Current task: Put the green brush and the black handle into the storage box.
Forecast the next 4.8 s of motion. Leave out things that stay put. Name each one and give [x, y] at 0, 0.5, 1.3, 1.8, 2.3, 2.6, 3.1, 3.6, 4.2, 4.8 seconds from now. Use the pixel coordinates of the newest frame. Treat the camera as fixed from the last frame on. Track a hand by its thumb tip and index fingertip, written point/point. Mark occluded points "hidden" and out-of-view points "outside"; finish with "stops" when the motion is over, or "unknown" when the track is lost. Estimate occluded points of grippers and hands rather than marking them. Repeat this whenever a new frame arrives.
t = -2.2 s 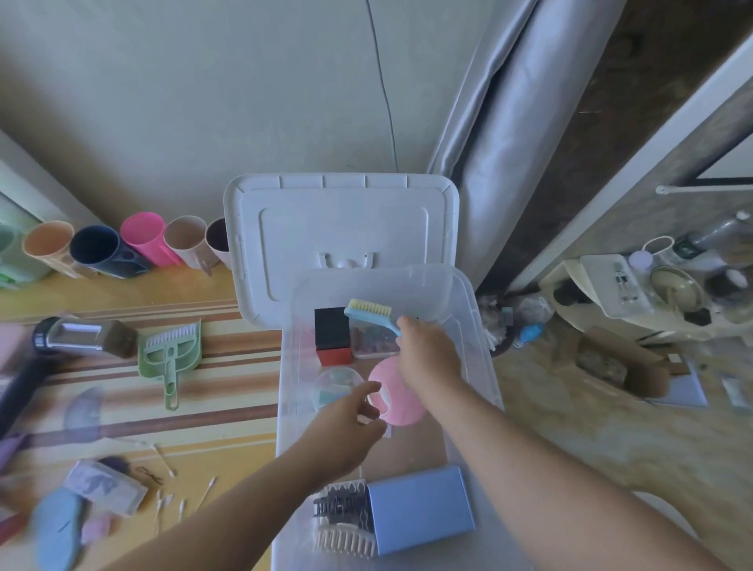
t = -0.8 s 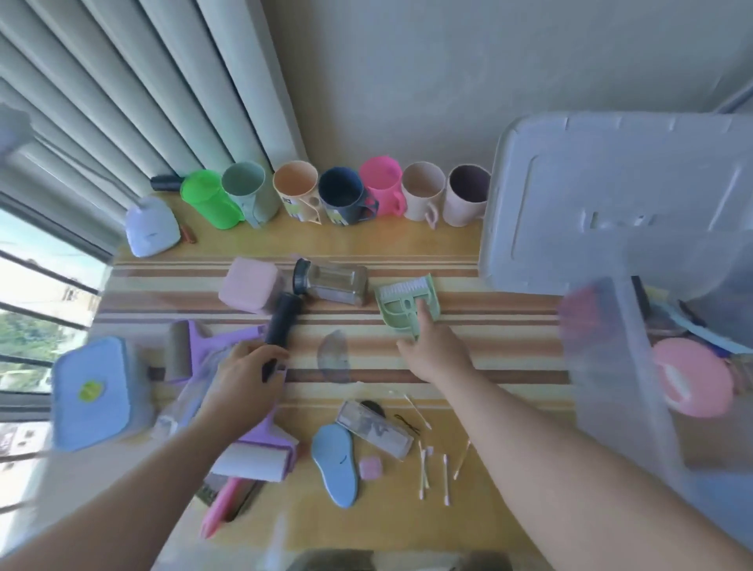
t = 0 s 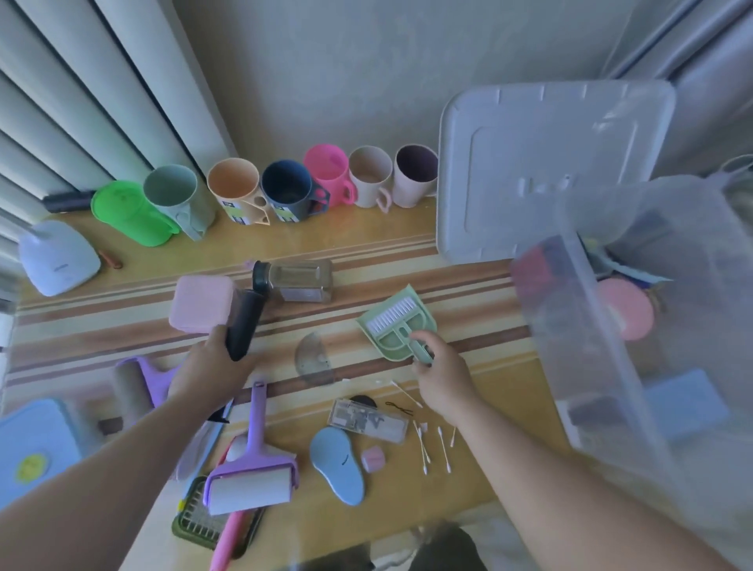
green mini dustpan and brush set: [399, 327] [580, 272] [651, 355] [615, 363] [731, 316] outside outside outside stops
black handle grip: [240, 336] [435, 325] outside outside [731, 242] [721, 289] [723, 310] [731, 313] [654, 299] [606, 288]
left hand: [249, 358]/[232, 346] [420, 328]/[413, 301] [723, 295]/[715, 261] [705, 294]/[687, 265] [687, 254]/[664, 223] [684, 293]/[677, 243] [702, 306]/[701, 269] [719, 325]/[689, 252] [691, 329]/[678, 333] [670, 390]/[672, 373]
right hand: [422, 361]/[411, 333] [593, 321]/[629, 268] [696, 353]/[659, 309] [662, 351]/[619, 327] outside outside outside outside [671, 300]/[646, 290] [629, 302]/[617, 263]

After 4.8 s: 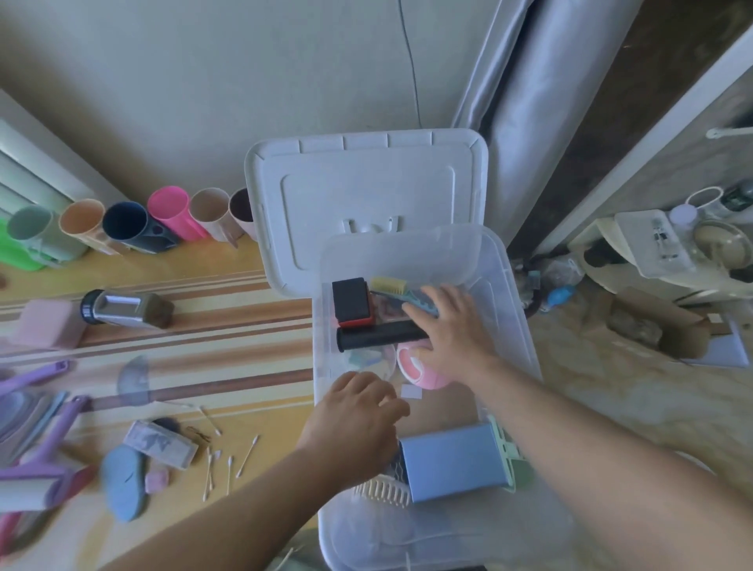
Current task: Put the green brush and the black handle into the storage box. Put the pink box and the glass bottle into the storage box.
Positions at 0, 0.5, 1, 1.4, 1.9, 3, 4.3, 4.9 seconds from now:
pink square box: [49, 324] [49, 324] [49, 324] [61, 324] [89, 325] hidden [381, 397] [372, 396]
glass bottle with black cap: [127, 308] [127, 308] [127, 308] [135, 324] [170, 338] [498, 392] [427, 411] [428, 414]
left hand: [384, 446]/[398, 428] [294, 414]/[306, 387] [38, 417]/[54, 396] [51, 345]/[19, 303] [85, 353]/[72, 292] [392, 443]/[420, 381] [382, 447]/[390, 426] [388, 444]/[407, 402]
right hand: [416, 349]/[414, 309] [351, 310]/[358, 290] [118, 342]/[96, 298] [131, 341]/[142, 316] [155, 370]/[175, 325] [500, 433]/[514, 397] [455, 418]/[439, 380] [449, 427]/[440, 392]

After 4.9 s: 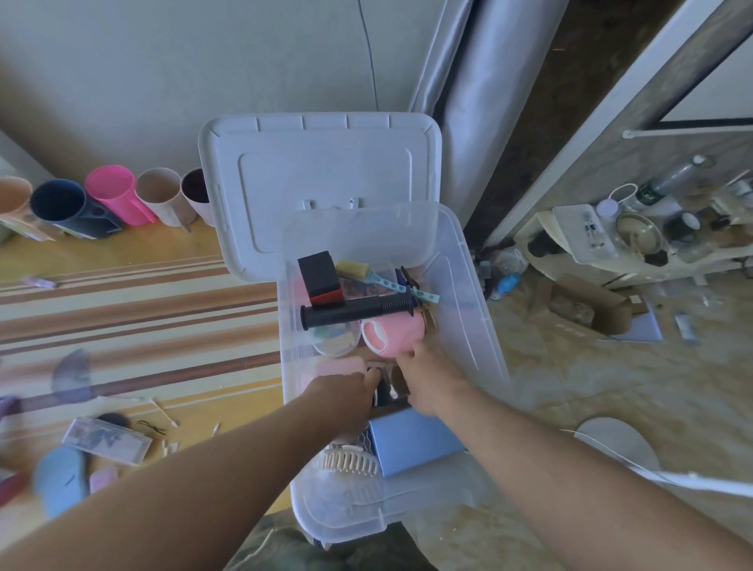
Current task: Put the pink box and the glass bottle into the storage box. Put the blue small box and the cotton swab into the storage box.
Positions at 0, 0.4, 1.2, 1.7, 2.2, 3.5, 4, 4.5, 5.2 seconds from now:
pink square box: [339, 372] [344, 373] [347, 385] stops
blue foot-shaped case: [61, 479] [61, 479] [61, 479] [70, 460] [97, 390] [344, 450] [338, 443] stops
small transparent rectangular box: [107, 440] [107, 440] [89, 435] [119, 420] [320, 323] [420, 451] stops
small pink cube: [104, 478] [104, 478] [104, 478] [104, 478] [104, 478] [104, 478] [104, 478] [132, 481] [115, 427]
left hand: [357, 413]/[374, 372] [362, 424]/[368, 406] [28, 505]/[47, 458] [89, 486]/[56, 421] [110, 384]/[106, 359] [352, 403]/[354, 394] [195, 350]/[211, 337] [127, 502]/[139, 463] [105, 435]/[121, 397]
right hand: [414, 394]/[405, 363] [412, 361]/[417, 365] [61, 447]/[94, 438] [116, 441]/[115, 422] [318, 342]/[319, 334] [416, 397]/[403, 397] [331, 375]/[323, 332] [173, 457]/[202, 459] [206, 502]/[193, 483]

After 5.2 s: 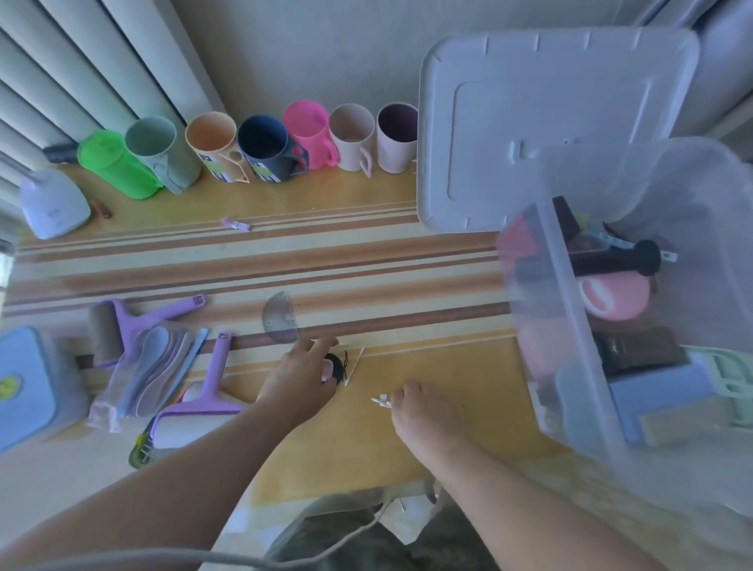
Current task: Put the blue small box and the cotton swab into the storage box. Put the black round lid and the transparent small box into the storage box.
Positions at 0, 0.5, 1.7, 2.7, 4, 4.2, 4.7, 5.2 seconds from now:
bunch of cotton swabs: [384, 401] [403, 377] [611, 437] [637, 429] [619, 432] stops
small pink cube: [326, 370] hidden hidden hidden [672, 393] stops
single cotton swab: [354, 366] [354, 366] [354, 366] [354, 366] [354, 366] [354, 366] [354, 366] [346, 380]
left hand: [330, 377]/[334, 341] [314, 339]/[322, 332] [658, 318]/[636, 318] [628, 369]/[655, 353] [432, 345]/[450, 334] [339, 383]/[342, 368] [246, 389]/[259, 351] [288, 325]/[264, 315]
right hand: [421, 450]/[412, 430] [424, 396]/[423, 402] [621, 403]/[604, 396] [657, 415]/[658, 422] [679, 368]/[680, 369] [650, 297]/[659, 312] [373, 368]/[344, 343] [363, 374]/[363, 369]

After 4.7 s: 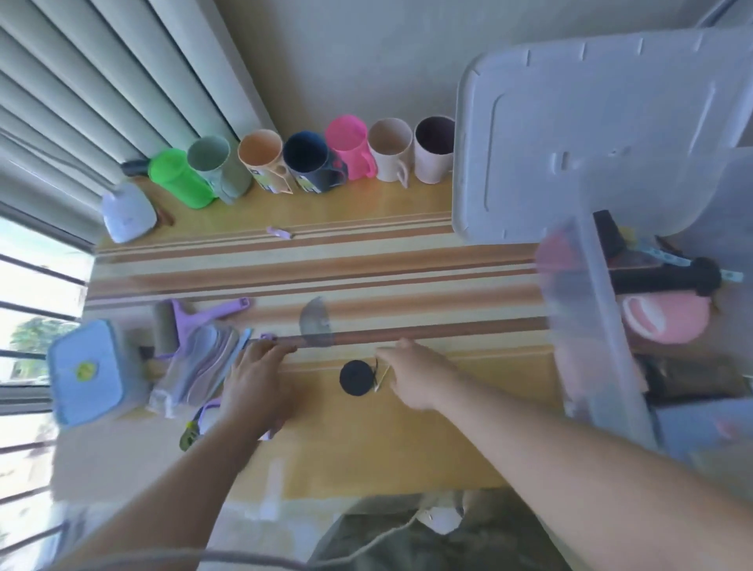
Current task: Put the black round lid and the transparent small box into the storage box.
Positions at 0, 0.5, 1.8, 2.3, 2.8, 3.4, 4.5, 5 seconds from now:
black round lid: [358, 378] [358, 378] [364, 389] [415, 374] [706, 364] [623, 437] [628, 440] [628, 440]
transparent semicircular protractor: [315, 321] [320, 325] hidden hidden [454, 322] [698, 334] [745, 413] [724, 457]
left hand: [282, 388]/[295, 353] [322, 330]/[300, 319] [356, 395]/[355, 375] [380, 375]/[388, 354] [453, 318]/[473, 300] [691, 330]/[718, 311] outside/[747, 374] [752, 415]/outside
right hand: [401, 376]/[374, 350] [392, 381]/[391, 376] [410, 379]/[402, 384] [420, 367]/[417, 364] [737, 367]/[722, 345] [638, 431]/[624, 409] outside outside/[739, 423]

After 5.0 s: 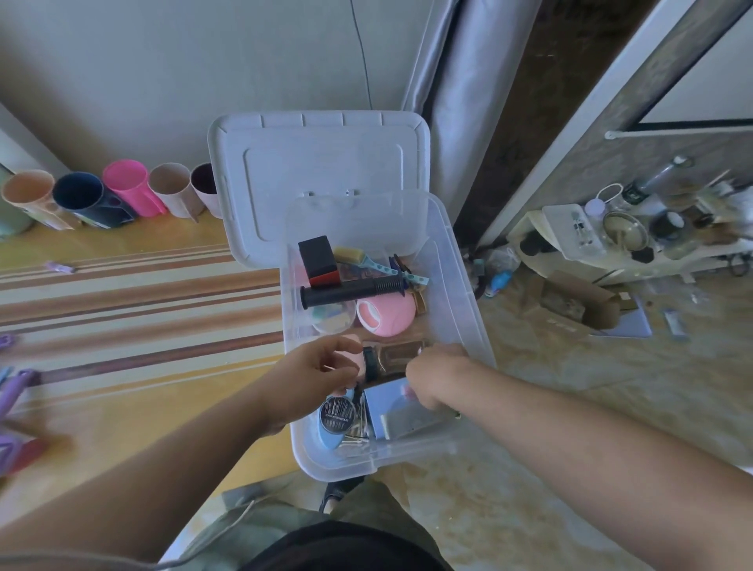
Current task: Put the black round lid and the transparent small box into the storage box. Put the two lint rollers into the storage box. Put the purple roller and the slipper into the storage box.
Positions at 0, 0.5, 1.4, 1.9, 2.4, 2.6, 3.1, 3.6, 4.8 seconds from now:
purple lint roller with white roll: [9, 426] [9, 426] outside [13, 415] [267, 280] [363, 298] [390, 255] [393, 261] hidden
pink lint roller: [28, 451] [28, 451] [28, 451] [91, 441] [185, 319] [276, 292] [345, 302] [355, 257] hidden
left hand: [352, 371]/[362, 353] [310, 401]/[321, 372] outside outside [55, 352]/[55, 349] [180, 313]/[181, 313] [340, 320]/[347, 310] [363, 264]/[359, 249] outside
right hand: [427, 393]/[420, 387] [408, 414]/[407, 390] [8, 419]/outside [28, 423]/[46, 415] [275, 316]/[273, 318] [372, 333]/[370, 336] [400, 279]/[402, 272] [411, 305]/[414, 288] [21, 364]/[10, 336]

